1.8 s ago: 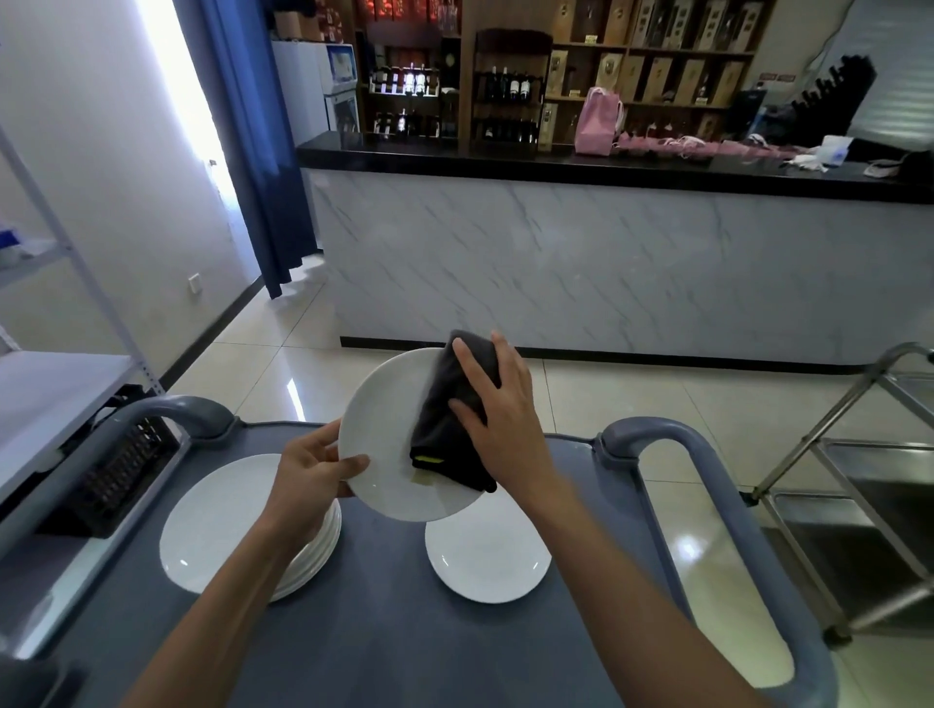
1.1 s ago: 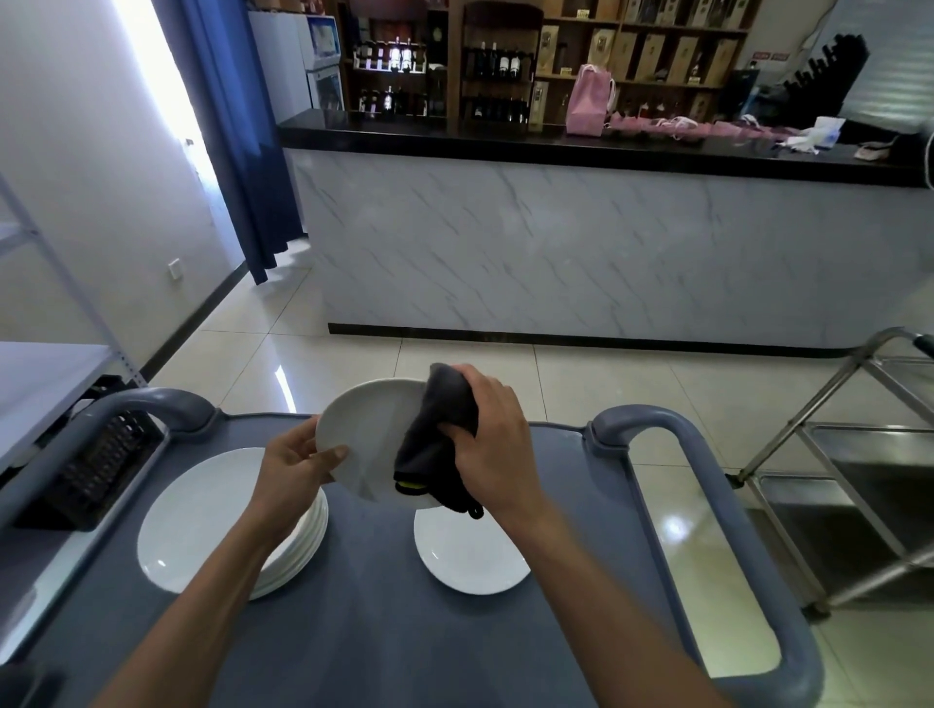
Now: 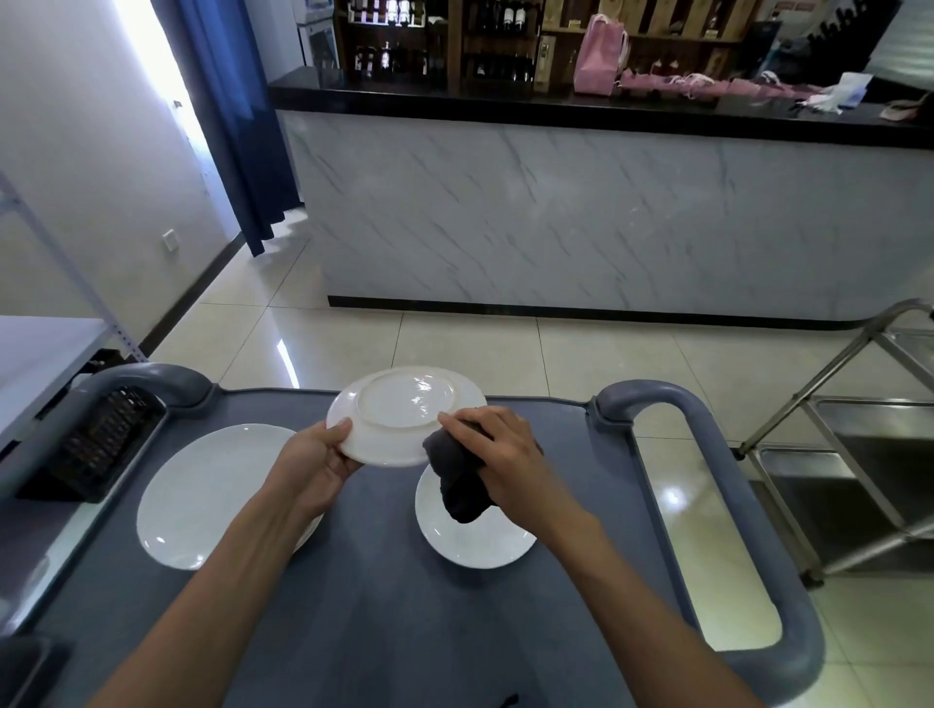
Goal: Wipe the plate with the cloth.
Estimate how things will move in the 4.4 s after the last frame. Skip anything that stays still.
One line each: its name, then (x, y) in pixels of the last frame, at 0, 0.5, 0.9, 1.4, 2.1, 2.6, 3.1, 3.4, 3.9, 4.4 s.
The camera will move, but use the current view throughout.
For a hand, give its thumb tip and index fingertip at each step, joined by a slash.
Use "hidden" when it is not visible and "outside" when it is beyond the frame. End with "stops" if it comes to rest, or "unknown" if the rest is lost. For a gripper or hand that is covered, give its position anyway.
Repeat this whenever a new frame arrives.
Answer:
dark gray cloth with yellow trim: (461, 467) (447, 451) (431, 447) (447, 453) (470, 387) (490, 371) (448, 379) (438, 378) (449, 365) (470, 352)
round white plate: (407, 415) (393, 409) (420, 433) (441, 455) (452, 418) (433, 365) (428, 321) (438, 330) (463, 392) (441, 386)
left hand: (351, 424)/(365, 413) (353, 416)/(353, 392) (381, 435)/(386, 408) (409, 442)/(416, 415) (411, 416)/(413, 394) (384, 378)/(384, 356) (384, 348)/(384, 326) (392, 352)/(396, 332) (412, 375)/(422, 351) (386, 391)/(395, 360)
right hand: (496, 453)/(450, 411) (477, 438)/(459, 382) (442, 427)/(439, 393) (471, 439)/(457, 397) (491, 360)/(486, 322) (512, 346)/(519, 310) (442, 375)/(457, 333) (436, 366)/(438, 321) (443, 334)/(433, 295) (475, 305)/(472, 274)

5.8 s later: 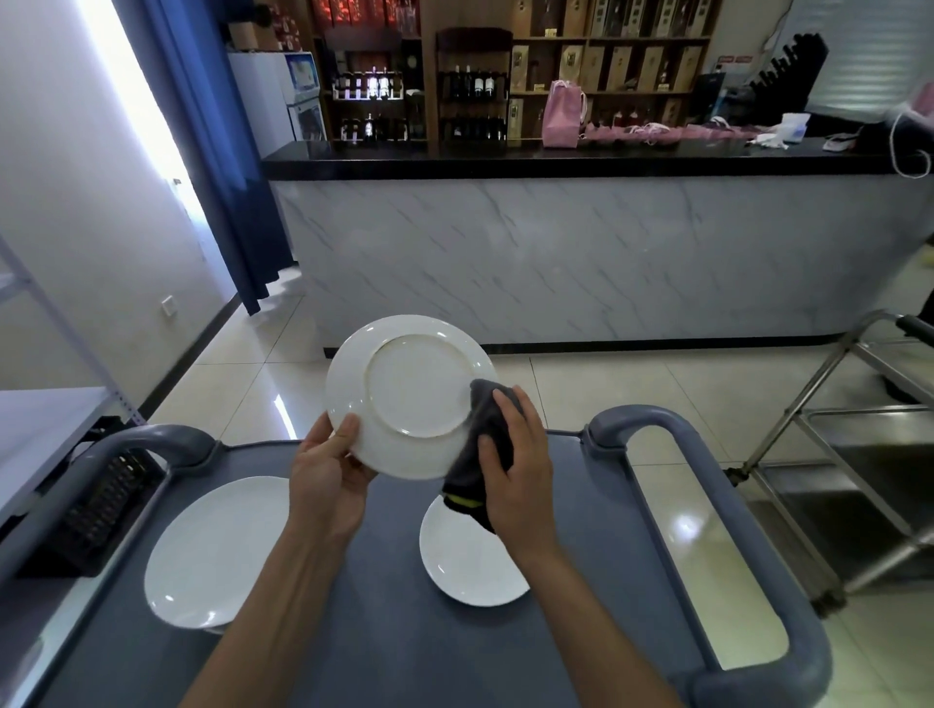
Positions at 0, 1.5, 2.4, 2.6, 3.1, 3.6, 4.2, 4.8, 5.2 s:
dark gray cloth with yellow trim: (480, 450) (558, 532) (528, 566) (527, 570) (486, 549) (354, 528) (242, 547) (229, 553) (220, 558)
round white plate: (413, 396) (491, 511) (478, 540) stops
left hand: (355, 418)/(360, 396) (460, 557)/(488, 543) (461, 613)/(477, 599) (458, 615)/(477, 599) (440, 587)/(441, 559) (277, 552)/(280, 524) (177, 563)/(163, 551) (176, 547)/(159, 543) (164, 553)/(181, 544)
right hand: (489, 438)/(496, 392) (566, 519)/(571, 478) (534, 555)/(533, 516) (533, 559)/(530, 520) (491, 543)/(483, 508) (363, 519)/(349, 484) (252, 539)/(236, 505) (237, 546)/(225, 508) (225, 550)/(217, 510)

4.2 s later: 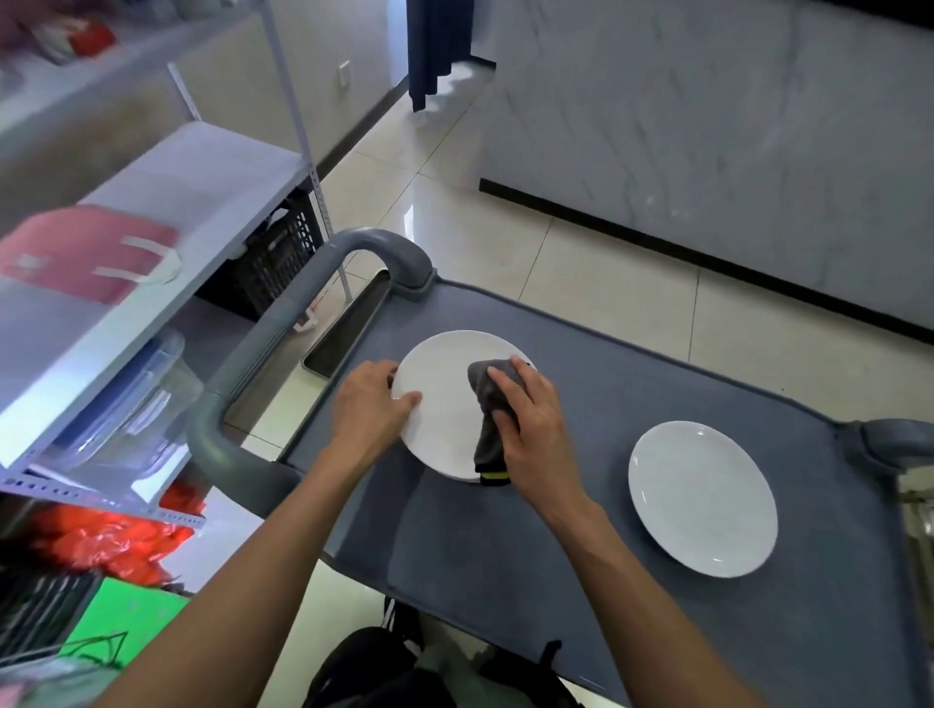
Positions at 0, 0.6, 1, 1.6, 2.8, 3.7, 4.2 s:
dark gray cloth with yellow trim: (493, 416) (480, 417) (472, 418) (558, 404) (933, 370) (863, 460) (909, 420)
round white plate: (463, 403) (470, 399) (468, 407) (554, 396) (841, 353) (839, 350) (820, 391)
left hand: (416, 395)/(400, 376) (419, 381)/(404, 370) (411, 384)/(424, 380) (488, 388)/(508, 369) (745, 395)/(768, 355) (751, 408)/(764, 372) (725, 425)/(745, 394)
right hand: (503, 411)/(495, 371) (489, 413)/(484, 369) (478, 413)/(476, 369) (540, 387)/(537, 347) (929, 349)/outside (895, 439)/outside (916, 397)/outside

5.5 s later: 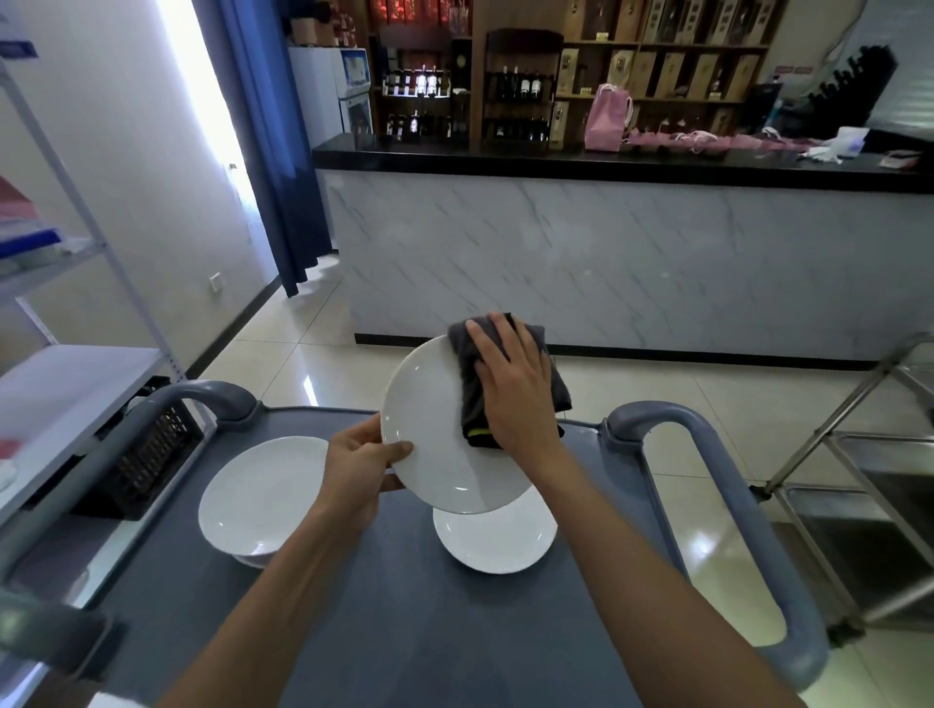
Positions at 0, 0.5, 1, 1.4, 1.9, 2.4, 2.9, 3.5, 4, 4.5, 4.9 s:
dark gray cloth with yellow trim: (499, 378) (489, 426) (447, 427) (436, 379) (428, 384) (427, 395) (428, 446) (427, 453) (439, 427) (462, 402) (463, 394)
round white plate: (463, 422) (426, 378) (402, 367) (382, 394) (370, 390) (375, 390) (380, 423) (427, 412) (445, 452) (443, 434) (447, 421)
left hand: (409, 450)/(416, 414) (383, 424)/(378, 393) (362, 420)/(358, 391) (326, 406)/(331, 379) (321, 391)/(328, 365) (310, 392)/(343, 437) (348, 420)/(362, 420) (390, 431)/(397, 410) (414, 447)/(425, 427) (403, 439)/(414, 416) (404, 425)/(414, 403)
right hand: (484, 362)/(477, 324) (504, 394)/(527, 360) (467, 392)/(502, 367) (440, 359)/(447, 312) (432, 367)/(434, 319) (462, 389)/(436, 349) (436, 434)/(418, 411) (436, 436)/(434, 383) (438, 404)/(432, 372) (463, 365)/(460, 338) (445, 383)/(462, 334)

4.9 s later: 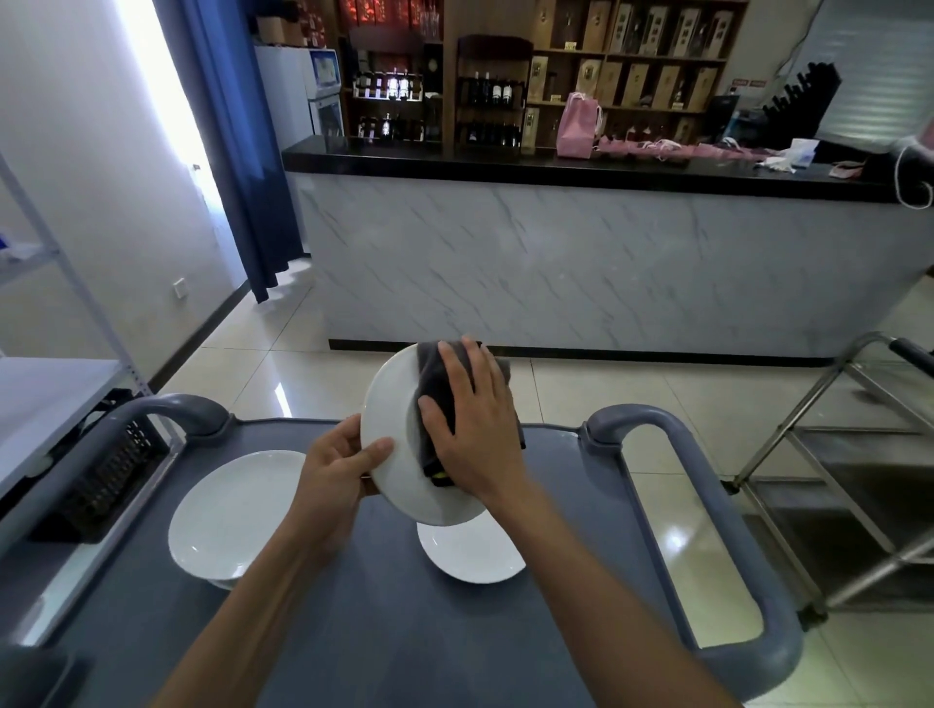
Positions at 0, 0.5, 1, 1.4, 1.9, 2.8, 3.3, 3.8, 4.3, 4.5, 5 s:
dark gray cloth with yellow trim: (450, 406) (455, 391) (489, 375) (488, 408) (469, 429) (464, 396) (485, 387) (518, 433) (538, 476) (556, 485) (571, 517)
round white plate: (433, 434) (439, 414) (427, 393) (418, 355) (427, 361) (451, 377) (460, 419) (452, 421) (458, 413) (480, 432) (486, 476)
left hand: (390, 440)/(399, 417) (396, 422)/(402, 397) (377, 410)/(385, 387) (370, 390)/(372, 364) (385, 398)/(386, 376) (408, 399)/(409, 375) (417, 432)/(422, 410) (411, 432)/(419, 411) (426, 428)/(427, 427) (445, 448)/(451, 446) (447, 516)/(476, 501)
right hand: (431, 396)/(447, 345) (428, 374)/(434, 326) (486, 331)/(490, 308) (515, 364)/(524, 345) (490, 399)/(529, 375) (441, 369)/(442, 327) (469, 349)/(472, 317) (515, 386)/(530, 366) (544, 434)/(560, 411) (562, 444)/(577, 420) (571, 477)/(588, 451)

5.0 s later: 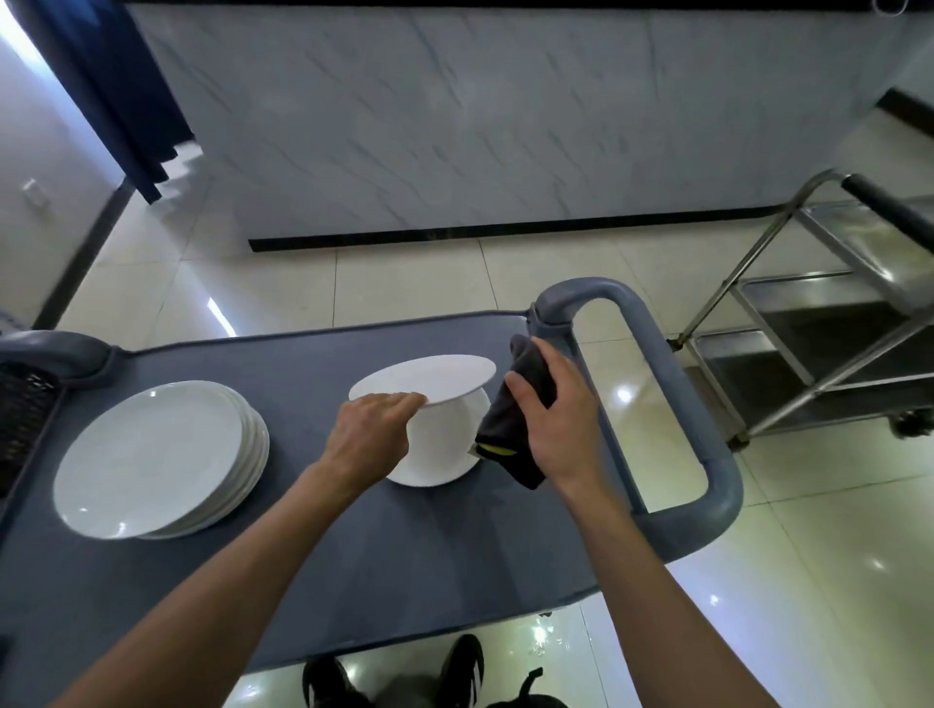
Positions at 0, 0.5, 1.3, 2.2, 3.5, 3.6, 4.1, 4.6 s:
dark gray cloth with yellow trim: (515, 415) (502, 425) (489, 451) (307, 431) (161, 449) (159, 450) (154, 463) (133, 466)
round white plate: (423, 380) (423, 401) (419, 421) (429, 421) stops
left hand: (381, 430)/(412, 410) (394, 464)/(419, 442) (404, 492)/(419, 471) (231, 458)/(236, 437) (84, 485)/(69, 479) (83, 485)/(66, 478) (61, 487)/(61, 479) (64, 489)/(89, 459)
right hand: (513, 373)/(532, 340) (497, 387)/(514, 355) (480, 418)/(495, 385) (280, 424)/(278, 388) (139, 465)/(123, 429) (140, 463)/(125, 426) (137, 466)/(121, 435) (120, 471)/(102, 439)

